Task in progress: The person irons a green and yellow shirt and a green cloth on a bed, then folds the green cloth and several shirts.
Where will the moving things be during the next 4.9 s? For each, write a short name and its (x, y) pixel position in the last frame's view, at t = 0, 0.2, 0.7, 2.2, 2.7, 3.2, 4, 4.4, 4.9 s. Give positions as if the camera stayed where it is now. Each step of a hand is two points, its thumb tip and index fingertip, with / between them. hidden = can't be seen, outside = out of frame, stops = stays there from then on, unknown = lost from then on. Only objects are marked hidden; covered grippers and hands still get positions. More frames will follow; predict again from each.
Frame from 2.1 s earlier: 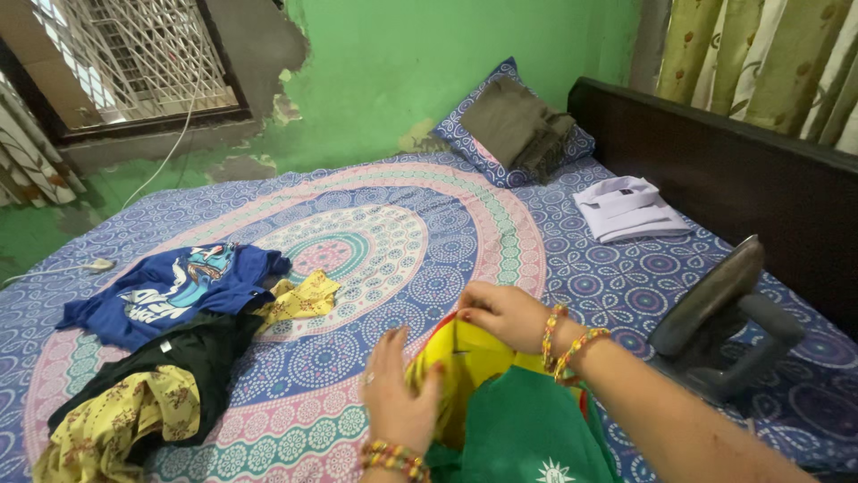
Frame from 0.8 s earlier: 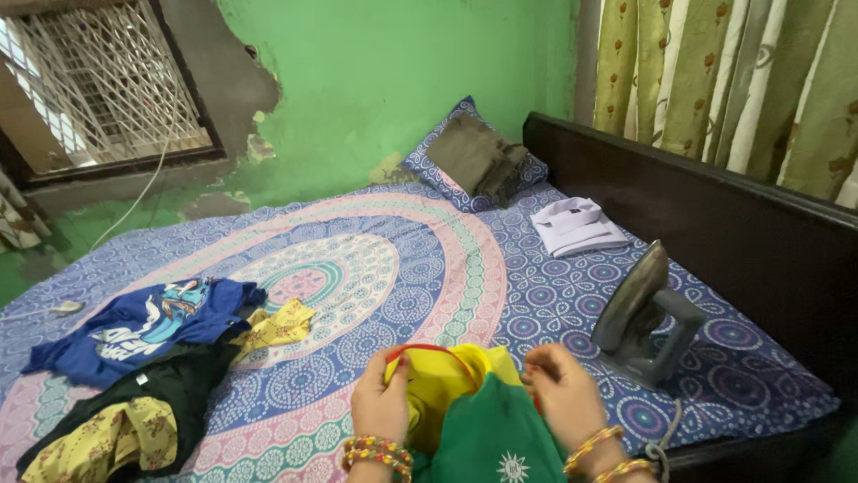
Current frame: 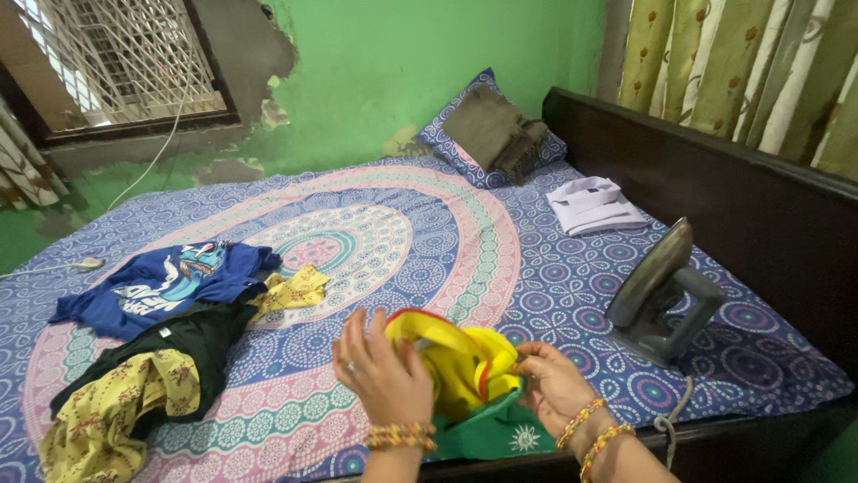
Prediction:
green polo shirt with yellow collar: (469, 392) (468, 387) (470, 395) (480, 401) (484, 405) (476, 388) (493, 396) (482, 389) (474, 389)
left hand: (408, 337)/(387, 318) (487, 366)/(468, 351) (466, 356)/(465, 353) (478, 333)/(479, 325) (488, 353)/(473, 340) (429, 322)/(422, 326) (444, 373)/(436, 349) (398, 357)/(399, 325) (418, 324)/(394, 315)
right hand: (519, 365)/(518, 351) (519, 362)/(520, 346) (504, 374)/(509, 353) (513, 365)/(527, 335) (535, 339)/(538, 332) (555, 328)/(562, 326) (576, 330)/(578, 321) (565, 328)/(568, 317) (530, 345)/(534, 330)

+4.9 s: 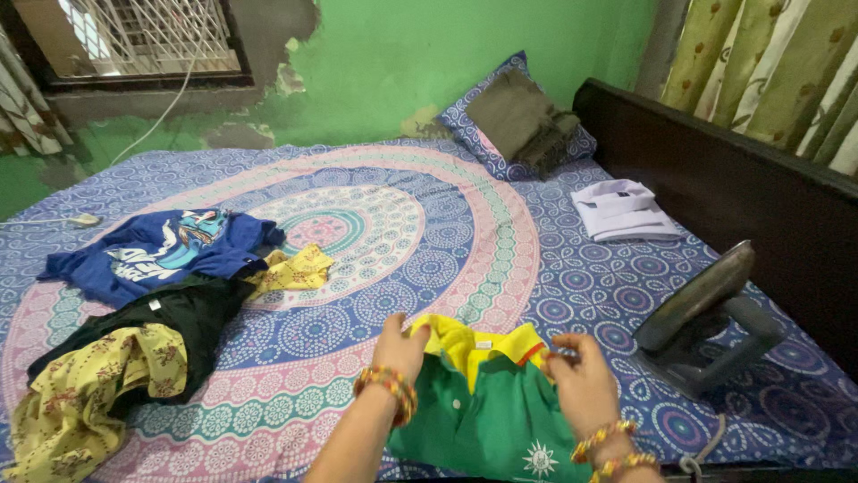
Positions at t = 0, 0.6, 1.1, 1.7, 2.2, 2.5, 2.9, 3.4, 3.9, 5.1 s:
green polo shirt with yellow collar: (483, 402) (484, 402) (474, 406) (468, 403) (471, 406) (477, 407) (480, 408) (486, 410) (491, 415) (502, 402)
left hand: (427, 325)/(401, 311) (452, 402)/(444, 380) (451, 408)/(442, 379) (449, 412)/(443, 377) (450, 419)/(463, 373) (453, 418)/(463, 379) (459, 418)/(462, 383) (421, 392)/(421, 376) (416, 396)/(398, 380) (489, 333)/(511, 324)
right hand: (549, 362)/(554, 346) (503, 416)/(500, 404) (490, 398)/(485, 385) (478, 386)/(476, 376) (479, 384)/(479, 378) (485, 393)/(477, 376) (490, 394)/(486, 382) (564, 400)/(564, 388) (563, 402)/(567, 390) (586, 382)/(577, 370)

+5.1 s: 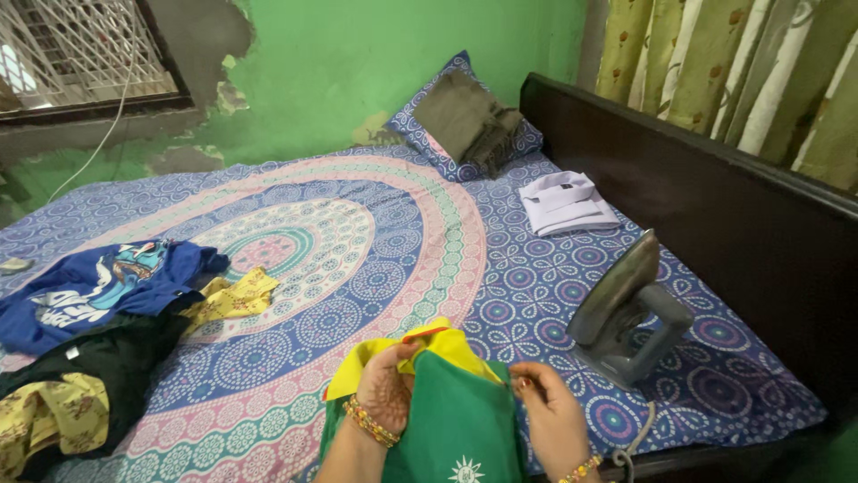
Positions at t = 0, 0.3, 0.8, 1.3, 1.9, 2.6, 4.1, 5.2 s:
green polo shirt with yellow collar: (436, 413) (435, 403) (432, 397) (444, 402) (429, 412) (424, 419) (432, 424) (418, 407)
left hand: (414, 345)/(439, 333) (403, 350)/(416, 330) (414, 344)/(442, 334) (445, 339)/(434, 335) (388, 363)/(384, 335) (357, 377)/(355, 354) (347, 400)/(340, 388) (349, 390)/(327, 390)
right hand: (522, 383)/(514, 371) (500, 383)/(497, 379) (486, 376)/(470, 360) (526, 362)/(530, 354) (454, 401)/(467, 357) (439, 355)/(428, 326) (510, 392)/(526, 381) (473, 367)/(505, 343)

